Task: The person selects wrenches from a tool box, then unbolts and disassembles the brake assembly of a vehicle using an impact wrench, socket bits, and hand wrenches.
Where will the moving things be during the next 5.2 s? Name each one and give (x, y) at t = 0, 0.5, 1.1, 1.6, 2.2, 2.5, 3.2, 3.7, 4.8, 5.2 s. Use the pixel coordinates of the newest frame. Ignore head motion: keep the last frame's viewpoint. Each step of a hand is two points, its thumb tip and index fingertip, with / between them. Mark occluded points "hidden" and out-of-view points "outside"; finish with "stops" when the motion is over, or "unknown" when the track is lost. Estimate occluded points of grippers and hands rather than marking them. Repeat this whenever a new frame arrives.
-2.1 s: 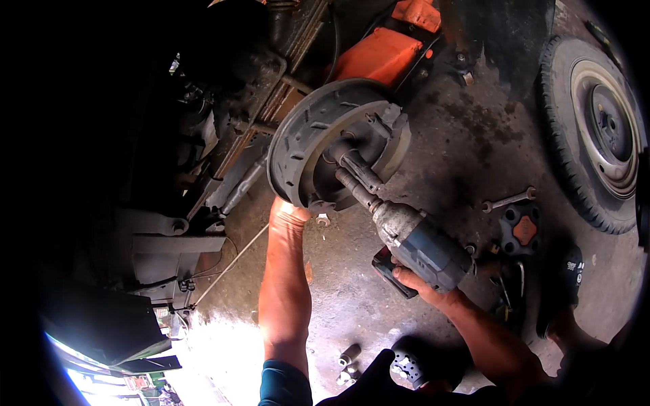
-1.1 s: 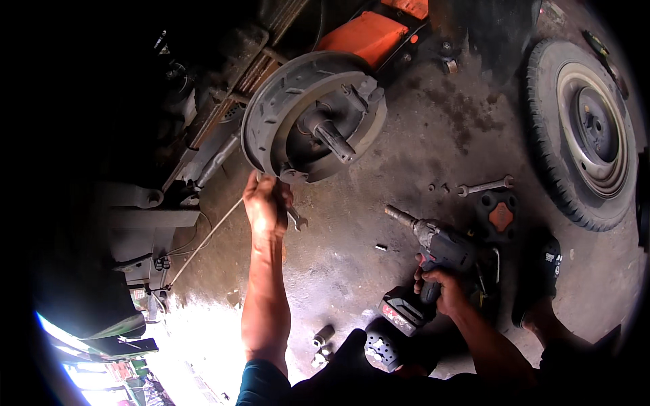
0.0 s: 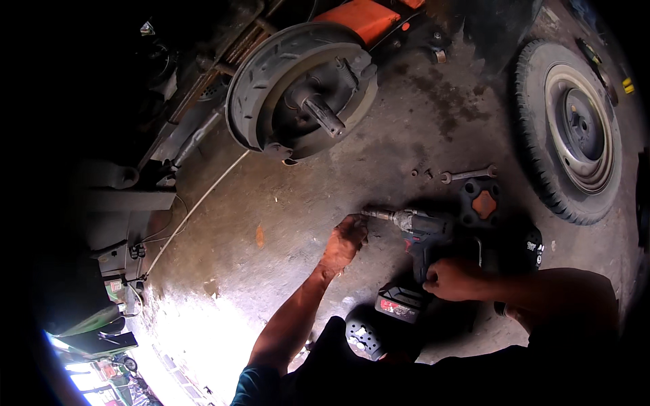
cordless impact wrench: (427, 228) (427, 228) (427, 228) (427, 228) (427, 228) (427, 228) (419, 241) (434, 260) (428, 284) (428, 284)
silver open-end wrench: (354, 244) (368, 228) (354, 223) (341, 237) stops
deep steel socket: (377, 213) (377, 213) (377, 213) (377, 213) (377, 213) (377, 213) (364, 214) (356, 219) (367, 213) (372, 210)
small metal nut: hidden (370, 227) (387, 173) (390, 175) (390, 175) (390, 175) (390, 175) (390, 175) hidden hidden
small dark bolt: hidden hidden hidden hidden (332, 150) (408, 182) hidden hidden hidden hidden
left hand: (363, 230)/(367, 222) (370, 237)/(372, 222) (351, 229)/(350, 223) (214, 140)/(230, 119) (220, 92)/(238, 85) (224, 86)/(246, 79) (428, 268)/(413, 249) (441, 271)/(413, 245) (359, 373)/(350, 372) (375, 401)/(368, 405)
right hand: (420, 278)/(424, 264) (370, 227)/(372, 224) (385, 188)/(385, 177) (286, 132)/(299, 121) (335, 157)/(337, 152) (412, 184)/(413, 175) (379, 222)/(384, 210) (370, 224)/(369, 208) (328, 232)/(321, 227) (295, 282)/(289, 282)

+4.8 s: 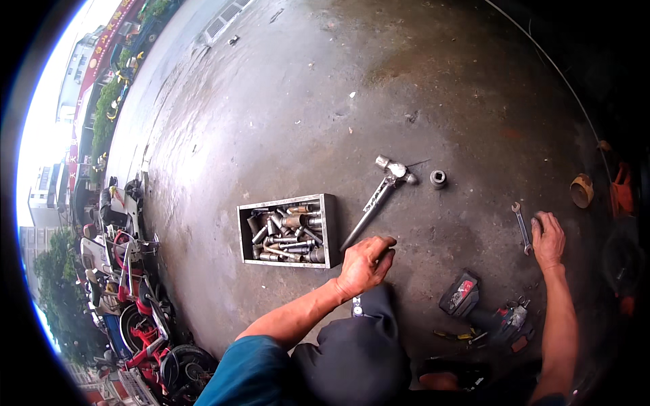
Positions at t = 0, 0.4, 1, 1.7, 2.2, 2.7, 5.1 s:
long brownish socket bit: hidden hidden (274, 251) (274, 251) (274, 251) (290, 234) (520, 255)
left hand: (391, 255)/(394, 245) (304, 253)/(296, 244) (319, 225)/(308, 211) (308, 245)/(305, 239) (311, 232)/(303, 227) (280, 246)/(281, 239) (439, 258)/(442, 250)
right hand: (537, 223)/(540, 217) (511, 192)/(512, 186) (509, 206)/(508, 200) (486, 227)/(487, 222) (473, 237)/(473, 232) (467, 242)/(468, 237) (539, 248)/(535, 229)

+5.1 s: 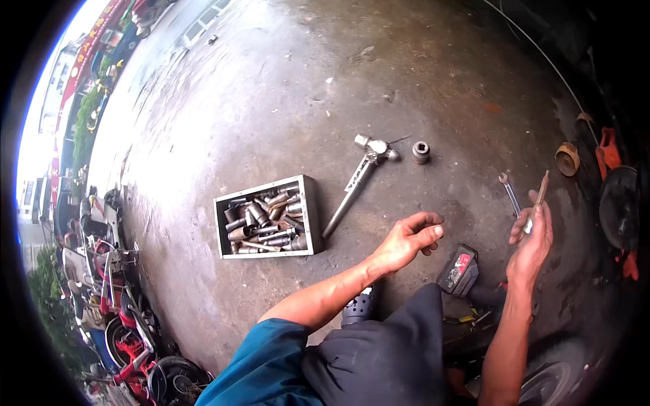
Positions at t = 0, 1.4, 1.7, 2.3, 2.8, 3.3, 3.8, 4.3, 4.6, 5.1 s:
long brownish socket bit: (537, 201) (230, 228) stops
left hand: (441, 227)/(443, 222) (269, 213)/(266, 209) (298, 215)/(294, 212) (306, 214)/(302, 207) (326, 202)/(319, 207) (319, 207)/(317, 201) (312, 193)/(301, 186) (319, 211)/(309, 199) (286, 195)/(272, 186) (293, 201)/(287, 189)
right hand: (547, 210)/(540, 194) (416, 229)/(419, 217) (413, 232)/(416, 219) (407, 237)/(411, 224) (411, 238)/(417, 224) (412, 237)/(416, 224) (410, 239)/(412, 226) (411, 236)/(413, 224) (410, 235)/(412, 222) (406, 235)/(407, 223)

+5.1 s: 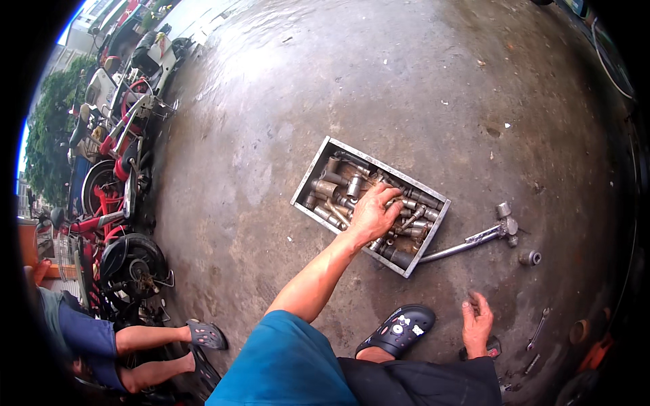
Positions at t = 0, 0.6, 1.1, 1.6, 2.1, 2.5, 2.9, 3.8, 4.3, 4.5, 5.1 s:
long steel socket extension: hidden (378, 227) (387, 226) (451, 275) (555, 364) (584, 377) (585, 375) hidden hidden hidden hidden
left hand: (397, 208)/(396, 190) (366, 173)/(357, 168) (366, 235)/(372, 226) (453, 281)/(461, 277) (557, 386)/(551, 378) unknown
right hand: (466, 305)/(472, 294) (473, 306)/(479, 296) (440, 284)/(441, 273) (502, 289)/(500, 282) (564, 388)/(566, 376) (532, 399)/(536, 390) (535, 398)/(538, 387) (539, 395)/(541, 383) (540, 392)/(543, 380) (539, 389)/(541, 379) (524, 361)/(528, 352)

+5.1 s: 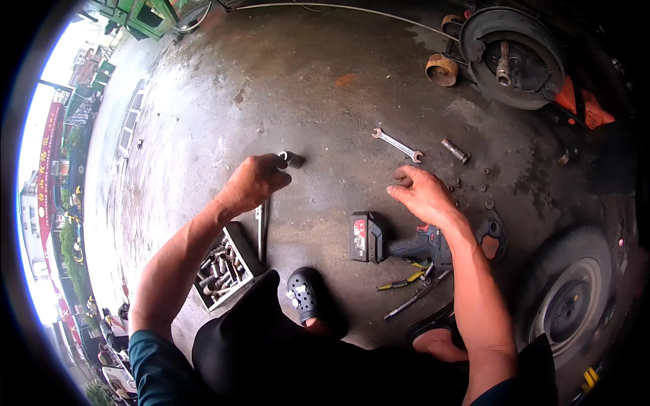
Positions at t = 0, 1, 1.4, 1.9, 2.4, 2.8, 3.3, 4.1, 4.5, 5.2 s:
cordless impact wrench: (429, 244) (429, 244) (429, 244) (429, 244) (429, 244) (429, 244) (440, 236) (439, 240) (437, 220) (429, 192)
silver open-end wrench: (397, 145) (397, 145) (403, 146) (396, 157) (415, 109) (438, 72) outside outside outside outside
left hand: (292, 181)/(289, 170) (415, 252)/(426, 222) (413, 247)/(421, 213) (372, 175)/(376, 163) (381, 135)/(385, 141) (395, 52)/(412, 97) (420, 245)/(415, 228) (411, 249)/(417, 221) (419, 244)/(418, 208) (437, 223)/(435, 204)
right hand: (400, 184)/(404, 172) (468, 194)/(471, 182) (418, 162)/(423, 153) (424, 153)/(433, 150) (467, 109)/(461, 87) (487, 82)/(481, 52) (508, 14)/(500, 12) (491, 7)/(496, 21) stops

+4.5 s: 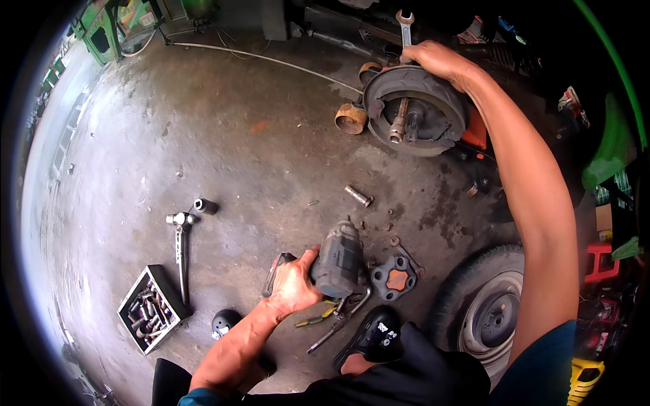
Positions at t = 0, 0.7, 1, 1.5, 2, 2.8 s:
cordless impact wrench: (338, 261) (325, 238) (310, 246) (337, 253) (336, 264) (297, 251)
silver open-end wrench: (406, 37) (417, 38) (408, 37) (390, 68) (397, 70) (450, 40)
left hand: (324, 284)/(320, 251) (337, 264)/(334, 248) (324, 272)/(321, 254) (338, 276)/(336, 259) (324, 282)/(320, 260) (298, 273)/(293, 257)
right hand: (400, 56)/(404, 71) (400, 57)/(403, 69) (408, 57)/(418, 64) (414, 82)/(421, 84) (416, 82)/(420, 90) (456, 57)/(450, 71)

